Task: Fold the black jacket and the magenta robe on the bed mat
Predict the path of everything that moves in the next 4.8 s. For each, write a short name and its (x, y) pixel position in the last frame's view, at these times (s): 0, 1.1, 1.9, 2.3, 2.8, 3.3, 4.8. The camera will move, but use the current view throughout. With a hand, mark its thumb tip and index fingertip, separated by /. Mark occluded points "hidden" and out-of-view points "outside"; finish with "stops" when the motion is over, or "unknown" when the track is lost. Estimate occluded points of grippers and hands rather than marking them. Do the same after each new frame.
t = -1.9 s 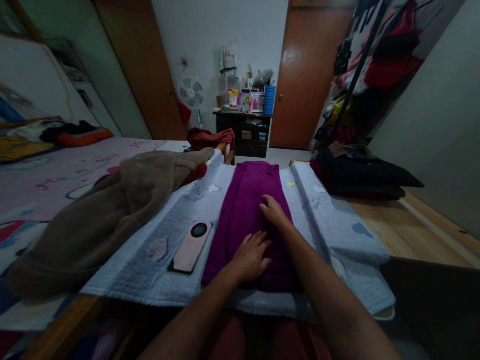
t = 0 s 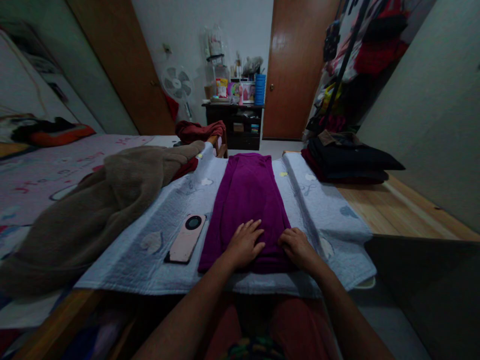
left hand: (264, 245)/(265, 232) (245, 217)/(248, 206) (242, 187)/(243, 180) (246, 177)/(243, 174) (247, 171)/(243, 166) (248, 166)/(244, 163) (247, 163)/(239, 160)
right hand: (283, 245)/(278, 248) (258, 198)/(252, 192) (247, 197)/(249, 188) stops

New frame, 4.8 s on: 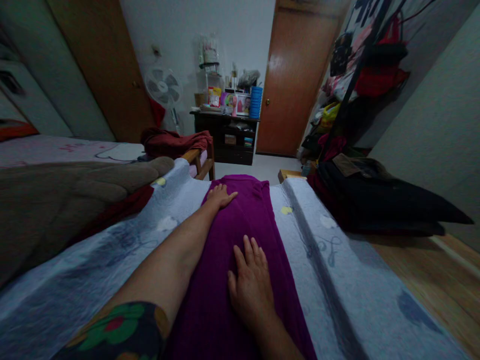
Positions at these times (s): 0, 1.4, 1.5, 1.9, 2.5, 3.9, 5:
left hand: (236, 192)/(225, 186) (240, 235)/(244, 221) (240, 235)/(243, 220) (234, 279)/(242, 254) outside outside outside
right hand: (230, 271)/(234, 246) (233, 272)/(237, 246) (232, 272)/(238, 245) (234, 342)/(234, 295) outside outside outside

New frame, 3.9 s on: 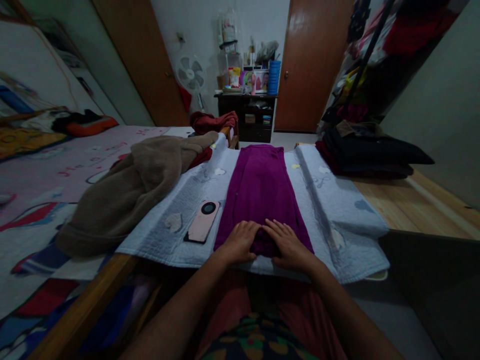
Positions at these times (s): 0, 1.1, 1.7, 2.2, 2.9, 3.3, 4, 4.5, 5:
left hand: (254, 254)/(263, 231) (251, 248)/(260, 228) (245, 238)/(256, 229) (245, 239)/(253, 229) (248, 237)/(251, 226) (261, 193)/(268, 192) (273, 197)/(278, 186) (281, 189)/(287, 185) (281, 187)/(286, 183)
right hand: (278, 258)/(262, 228) (267, 240)/(260, 227) (263, 236)/(255, 224) (261, 231)/(256, 228) (261, 230)/(257, 229) (263, 232)/(257, 228) (272, 226)/(263, 222) (275, 221)/(263, 215) (270, 213)/(263, 210)

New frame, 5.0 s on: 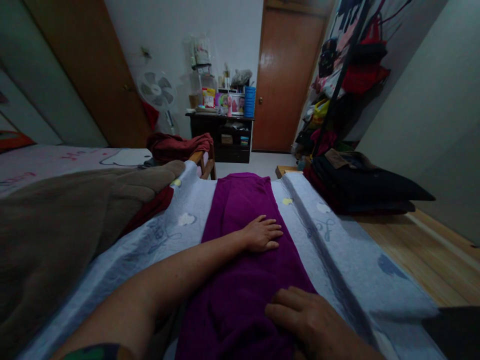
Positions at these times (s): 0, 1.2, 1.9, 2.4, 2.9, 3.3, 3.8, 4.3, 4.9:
magenta robe: (245, 258) (261, 206) (253, 196) (243, 192) (241, 190) (243, 194) (243, 194) (243, 194) (247, 194)
left hand: (279, 247)/(285, 235) (219, 199)/(229, 203) (221, 206)/(221, 204) (216, 201)/(212, 199) (251, 205)/(249, 196) (251, 207)/(249, 199) (243, 203)/(240, 195) (232, 200)/(229, 194) (222, 190)/(218, 192)
right hand: (280, 341)/(266, 330) (264, 176)/(259, 173) (253, 165)/(254, 162) (246, 165)/(245, 166) unknown

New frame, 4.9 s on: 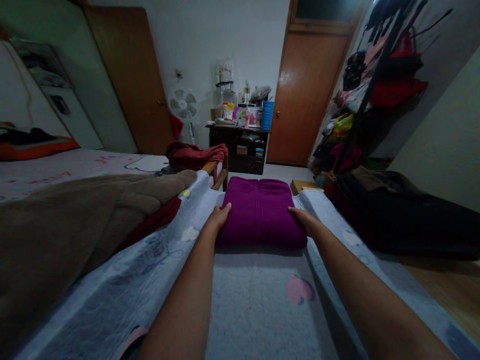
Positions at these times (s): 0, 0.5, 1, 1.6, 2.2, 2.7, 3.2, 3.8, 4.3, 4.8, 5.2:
magenta robe: (259, 212) (259, 212) (276, 234) outside outside outside outside outside outside outside outside
left hand: (232, 205)/(228, 207) (241, 200)/(240, 203) (245, 211)/(248, 210) outside/(211, 326) (223, 284)/(217, 259) (259, 312)/(256, 271) (272, 315)/(262, 277) (267, 307)/(258, 273) (268, 310)/(259, 276) (265, 309)/(258, 276) (244, 284)/(241, 257)
right hand: (286, 210)/(283, 214) (284, 203)/(279, 207) (310, 222)/(302, 222) outside/(339, 359) (328, 300)/(326, 274) (305, 296)/(304, 263) (275, 306)/(278, 273) (273, 306)/(278, 273) (274, 308)/(278, 275) (268, 275)/(270, 259) (277, 283)/(276, 268)

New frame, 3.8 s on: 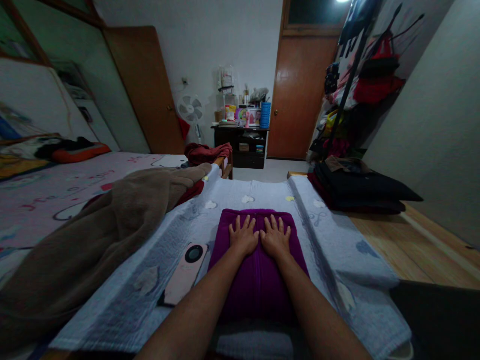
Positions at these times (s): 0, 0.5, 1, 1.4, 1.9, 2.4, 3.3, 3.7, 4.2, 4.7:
left hand: (258, 232)/(255, 219) (259, 233)/(255, 221) (258, 232)/(254, 220) (246, 223)/(244, 213) (246, 227)/(245, 216) (246, 215)/(245, 208) (258, 232)/(254, 218) (260, 232)/(256, 219) unknown
right hand: (262, 232)/(266, 219) (262, 232)/(266, 220) (260, 219)/(262, 213) (265, 223)/(266, 219) (266, 224)/(263, 216) (267, 215)/(264, 209) (263, 224)/(263, 215) (263, 224)/(263, 214) (261, 248)/(260, 236) (261, 255)/(260, 244)

